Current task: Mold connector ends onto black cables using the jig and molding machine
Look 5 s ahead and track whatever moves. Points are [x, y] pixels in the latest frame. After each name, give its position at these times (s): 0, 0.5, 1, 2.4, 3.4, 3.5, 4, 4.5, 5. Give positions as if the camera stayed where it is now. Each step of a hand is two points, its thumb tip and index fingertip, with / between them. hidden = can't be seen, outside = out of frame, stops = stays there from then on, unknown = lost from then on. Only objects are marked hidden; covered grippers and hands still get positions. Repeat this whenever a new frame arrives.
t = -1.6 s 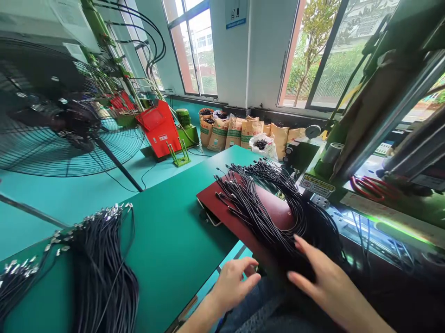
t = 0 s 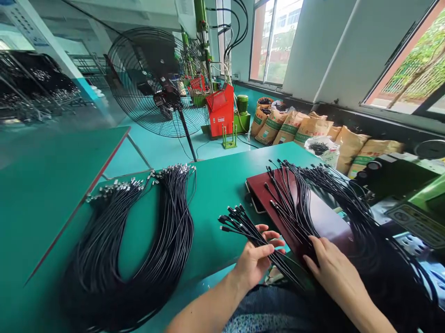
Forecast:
large bundle of black cables: [273, 254] [273, 245] [281, 243] [274, 251] [280, 243] [278, 241] [298, 236] [316, 255] [327, 255]
left hand: [272, 242]/[266, 229] [278, 228]/[275, 229] [291, 236]/[290, 233] [284, 235]/[289, 257] [289, 231]/[289, 249] [289, 228]/[290, 245] [306, 222]/[306, 224] [346, 259]/[342, 243] [369, 268]/[357, 239]
right hand: [310, 250]/[309, 238] [326, 243]/[322, 236] [306, 259]/[301, 255] [287, 225]/[295, 215] unknown

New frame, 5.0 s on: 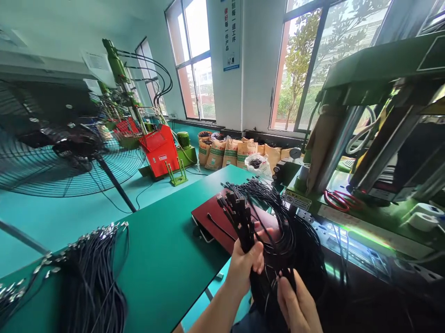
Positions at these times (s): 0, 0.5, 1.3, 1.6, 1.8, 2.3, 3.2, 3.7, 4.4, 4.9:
large bundle of black cables: [250, 248] [252, 246] [250, 245] [247, 242] [244, 242] [239, 248] [225, 252] [219, 263] [227, 265] [236, 254]
left hand: [262, 242]/[260, 226] [264, 241]/[265, 237] [260, 242]/[261, 247] [258, 241]/[255, 243] [253, 239]/[248, 241] [250, 250]/[245, 250] [239, 252]/[235, 237] [232, 262]/[233, 266] [230, 247]/[227, 244] [238, 237]/[237, 233]
right hand: [279, 279]/[275, 282] [270, 274]/[262, 278] [265, 244]/[268, 247] [262, 231]/[263, 240] [280, 210]/[279, 218] [276, 197]/[273, 205] [225, 218]/[222, 224] [209, 238]/[215, 243] [250, 256]/[249, 262] [289, 278]/[285, 283]

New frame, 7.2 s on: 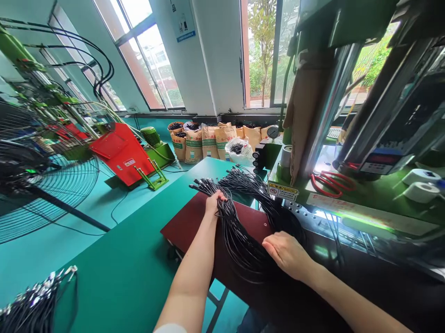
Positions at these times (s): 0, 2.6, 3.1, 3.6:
small set of black cables: [334, 236] [334, 236] [334, 236] [350, 238]
right hand: [265, 243]/[267, 254] outside/[433, 265] unknown

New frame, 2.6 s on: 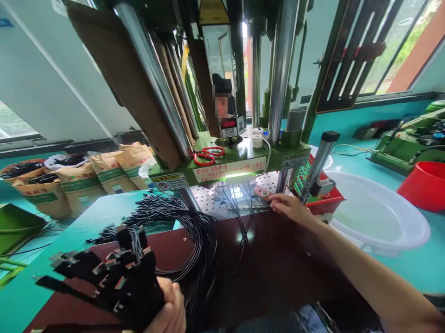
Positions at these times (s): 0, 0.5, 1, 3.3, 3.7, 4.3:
small set of black cables: [242, 222] [242, 222] [243, 206] hidden hidden hidden

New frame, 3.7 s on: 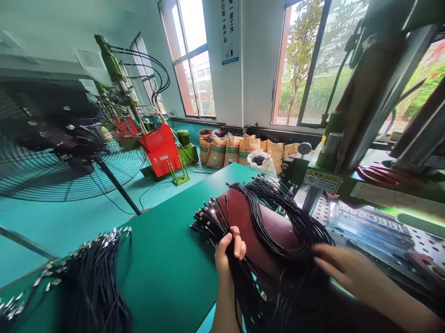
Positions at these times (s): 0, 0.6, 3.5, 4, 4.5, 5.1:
large bundle of black cables: [232, 252] [225, 239] hidden outside hidden hidden
left hand: [231, 233]/[236, 231] [228, 227]/[229, 224] unknown
right hand: [309, 251]/[304, 249] [245, 187]/[246, 189] unknown

